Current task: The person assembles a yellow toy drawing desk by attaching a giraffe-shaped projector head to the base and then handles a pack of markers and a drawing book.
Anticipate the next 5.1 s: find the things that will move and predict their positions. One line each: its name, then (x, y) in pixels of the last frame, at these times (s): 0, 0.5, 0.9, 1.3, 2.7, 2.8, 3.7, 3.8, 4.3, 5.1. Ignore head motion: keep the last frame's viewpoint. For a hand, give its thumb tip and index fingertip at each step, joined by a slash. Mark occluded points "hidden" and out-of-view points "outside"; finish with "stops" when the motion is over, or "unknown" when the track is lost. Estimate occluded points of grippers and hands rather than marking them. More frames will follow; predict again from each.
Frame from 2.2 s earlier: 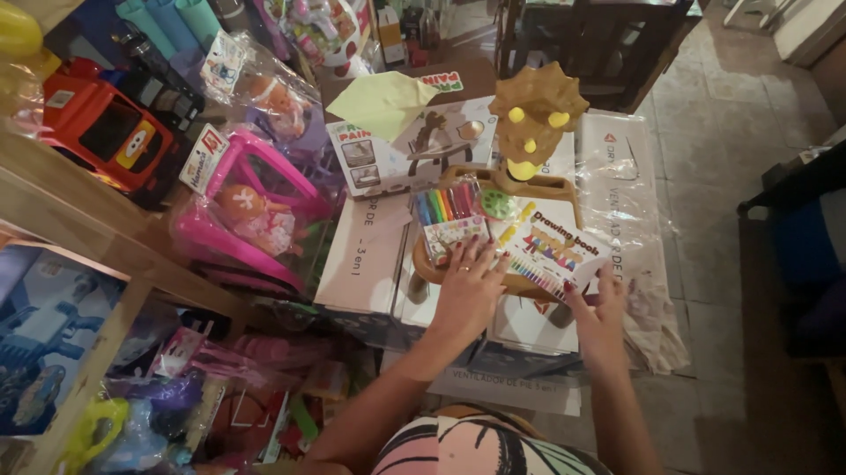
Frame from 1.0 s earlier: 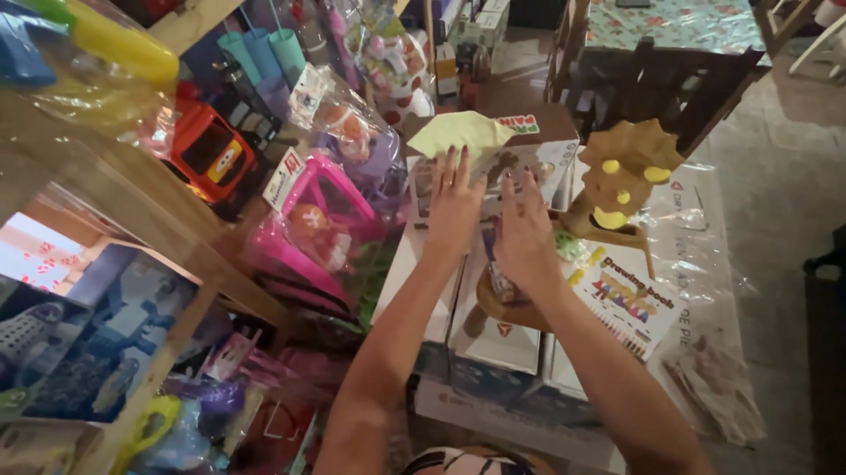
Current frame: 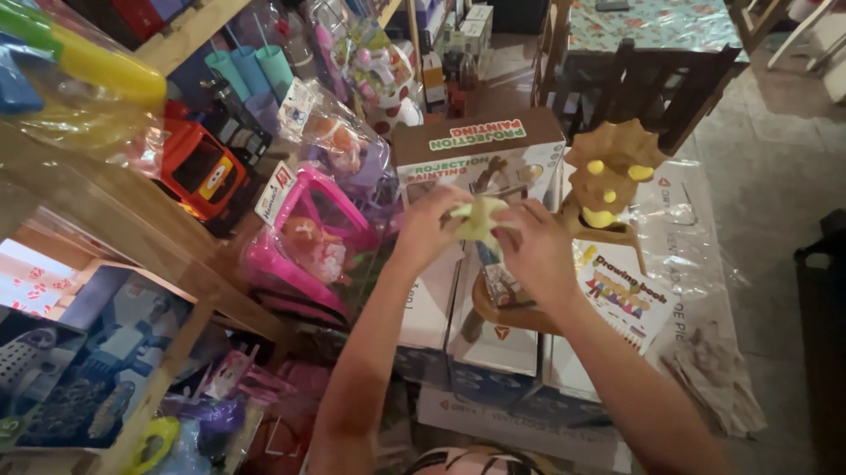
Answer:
pale yellow cloth: (478, 219) (550, 305) (563, 322) (569, 318) (609, 301) (626, 282) (622, 245) stops
left hand: (465, 217)/(474, 197) (518, 268)/(517, 270) (531, 288)/(518, 256) (537, 312)/(541, 299) (578, 299)/(570, 270) (556, 290)/(553, 263) (488, 283)/(468, 252) (483, 283)/(460, 257) (485, 279)/(470, 262) (474, 283)/(467, 269)
right hand: (493, 230)/(493, 216) (592, 295)/(593, 260) (599, 328)/(622, 284) (599, 329)/(606, 309) (624, 294)/(624, 282) (631, 270)/(631, 257) (656, 250)/(673, 226) (704, 265)/(710, 257) (677, 316)/(658, 301) (668, 317)/(647, 299)

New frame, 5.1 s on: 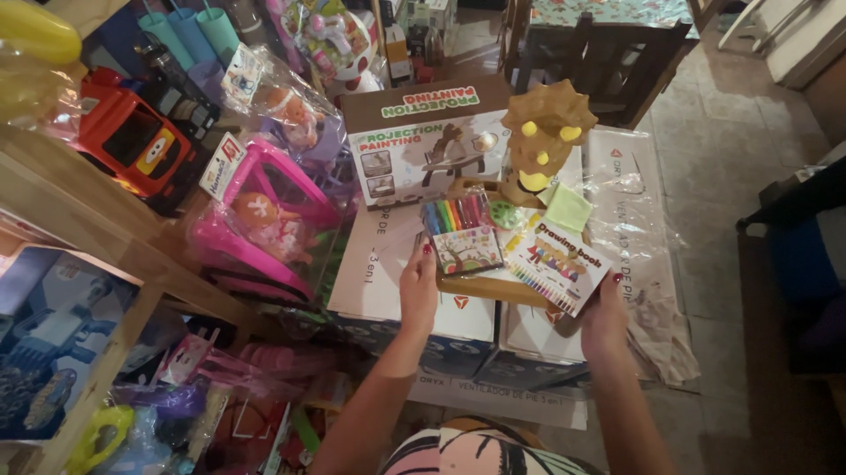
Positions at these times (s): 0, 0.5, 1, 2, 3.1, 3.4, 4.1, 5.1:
pale yellow cloth: (567, 208) (567, 210) (569, 210) (564, 211) (586, 225) (597, 231) (601, 227) (591, 218)
dinosaur projector drawing desk: (518, 206) (521, 210) (518, 215) (516, 214) (532, 218) (539, 220) (543, 216) (538, 213)
pack of colored markers: (461, 232) (458, 235) (462, 247) (458, 249) (481, 241) (498, 243) (504, 242) (494, 245)
drawing book: (556, 263) (538, 266) (534, 261) (533, 258) (582, 286) (603, 291) (605, 289) (587, 279)
green projector discs in wrapper: (505, 214) (505, 216) (513, 222) (511, 225) (520, 223) (528, 224) (528, 219) (523, 219)
left hand: (431, 249)/(426, 237) (426, 258)/(427, 249) (443, 293)/(438, 264) (444, 310)/(437, 265) (435, 291)/(435, 244) (445, 253)/(441, 241) (441, 250)/(441, 239) (450, 255)/(439, 250)
right hand: (615, 276)/(597, 261) (621, 288)/(603, 275) (636, 288)/(610, 272) (642, 283)/(616, 275) (631, 309)/(604, 289) (638, 313)/(610, 291) (638, 314)/(616, 292) (644, 308)/(618, 281)

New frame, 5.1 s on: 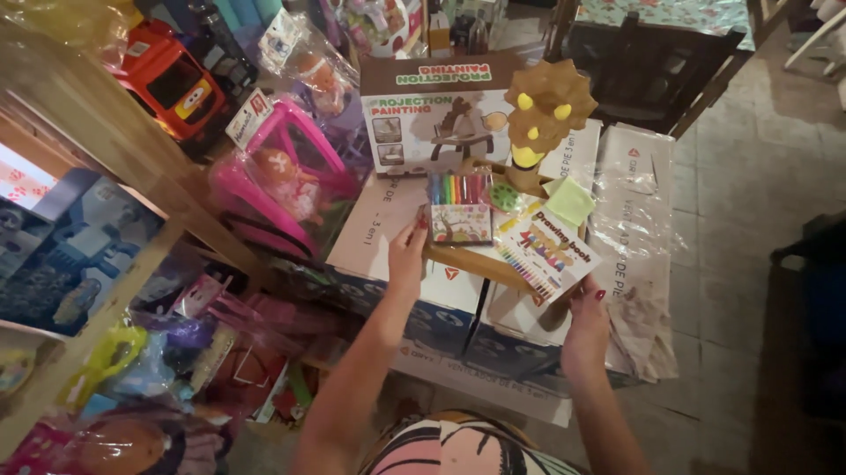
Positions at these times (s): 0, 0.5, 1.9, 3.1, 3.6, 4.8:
pack of colored markers: (461, 208) (448, 210) (429, 195) (449, 216) (501, 218) (555, 216)
left hand: (429, 221)/(422, 217) (422, 229)/(417, 221) (432, 213)/(425, 206) (430, 232)/(434, 216) (493, 229)/(487, 204) (549, 238)/(555, 223)
right hand: (604, 292)/(589, 268) (603, 288)/(589, 264) (463, 258)/(478, 233) (498, 268)/(509, 242) (535, 279)/(555, 253) (599, 267)/(599, 251)

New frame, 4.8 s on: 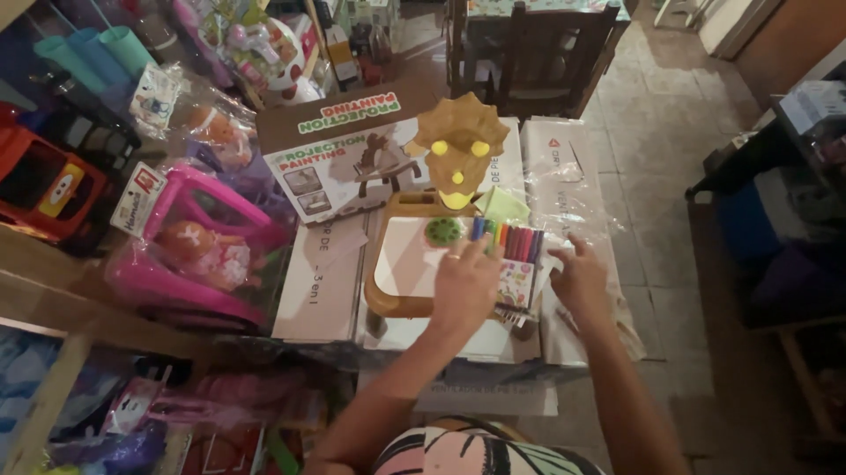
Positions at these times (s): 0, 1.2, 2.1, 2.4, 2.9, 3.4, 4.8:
pack of colored markers: (505, 261) (485, 273) stops
drawing book: (516, 311) (516, 311) (516, 311) (516, 311) (516, 311) (516, 311) (548, 277)
clear plastic bag: (568, 211) (596, 208) (624, 233) (611, 276) (508, 296) (461, 313) (450, 319)
left hand: (501, 264)/(503, 247) (586, 259)/(570, 213) (567, 236)/(551, 204) (540, 267)/(535, 231) (454, 298)/(432, 246) (419, 272)/(410, 251) (408, 298)/(410, 302)
right hand: (553, 271)/(549, 255) (605, 273)/(622, 249) (650, 331)/(677, 337) (622, 309)/(648, 284) (564, 312)/(575, 270) (488, 326)/(494, 304) (590, 255)/(594, 238)

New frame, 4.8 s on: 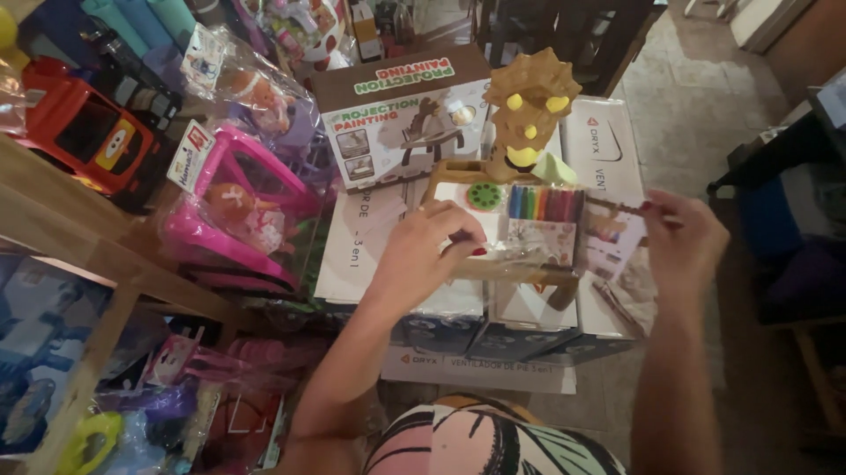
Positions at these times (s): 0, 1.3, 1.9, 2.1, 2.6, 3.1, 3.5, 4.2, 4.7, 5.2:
pack of colored markers: (542, 224) (542, 224) (542, 224) (542, 224) (542, 224) (545, 224) (546, 223) (558, 220) (640, 177) (555, 205)
drawing book: (608, 231) (592, 228) (632, 176) (608, 214) (582, 256) (513, 275) (491, 299) (492, 292) (485, 289) (474, 281)
clear plastic bag: (516, 264) (497, 279) (500, 285) (499, 285) (483, 289) (503, 285) (509, 286) (507, 281) (499, 280) (493, 275)
left hand: (477, 242)/(480, 244) (520, 232)/(520, 236) (519, 230)/(523, 241) (521, 228)/(527, 236) (536, 223)/(536, 225) (542, 230)/(538, 236) (530, 234)/(520, 239) (526, 234)/(517, 237) (520, 227)/(517, 235) (510, 212)/(513, 218)
right hand: (647, 215)/(651, 198) (691, 189)/(676, 184) (736, 167)/(735, 156) (702, 175)/(699, 168) (633, 197)/(628, 190) (550, 236)/(546, 233) (581, 211)/(594, 185) (588, 210)/(599, 184) (698, 193)/(751, 157) (599, 212)/(602, 181)

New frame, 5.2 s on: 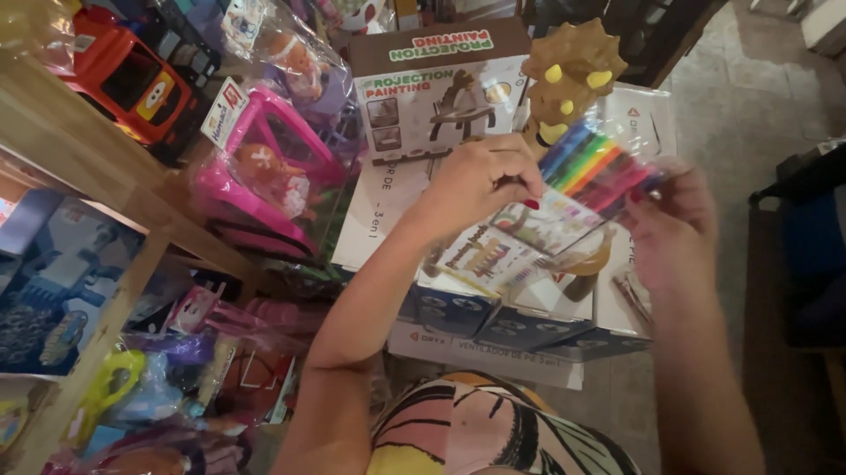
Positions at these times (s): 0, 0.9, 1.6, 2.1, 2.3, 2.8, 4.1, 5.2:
dinosaur projector drawing desk: (545, 152) (545, 152) (545, 152) (545, 152) (545, 152) (545, 152) (545, 152) (528, 157)
pack of colored markers: (582, 187) (485, 266) (477, 277) (482, 268) (486, 273) (477, 267) (451, 280) (474, 261)
drawing book: (489, 259) (445, 261) hidden hidden hidden hidden hidden hidden
green projector discs in wrapper: hidden hidden (513, 175) (515, 190) (515, 192) (553, 180) (455, 296) (460, 290)
clear plastic bag: (509, 253) (491, 249) (480, 258) (482, 255) (484, 257) (485, 251) (479, 252) (484, 243)
left hand: (534, 191)/(537, 196) (525, 197)/(514, 198) (504, 217)/(490, 218) (508, 219)/(496, 217) (510, 220)/(498, 220) (503, 213)/(492, 215) (494, 199)/(488, 200) (497, 189)/(493, 189)
right hand: (628, 198)/(635, 166) (554, 237)/(553, 232) (510, 185)/(532, 166) (542, 220)/(536, 189) (535, 213)/(539, 188) (566, 196)/(581, 174) (559, 230)/(557, 216) (558, 227)/(586, 191)

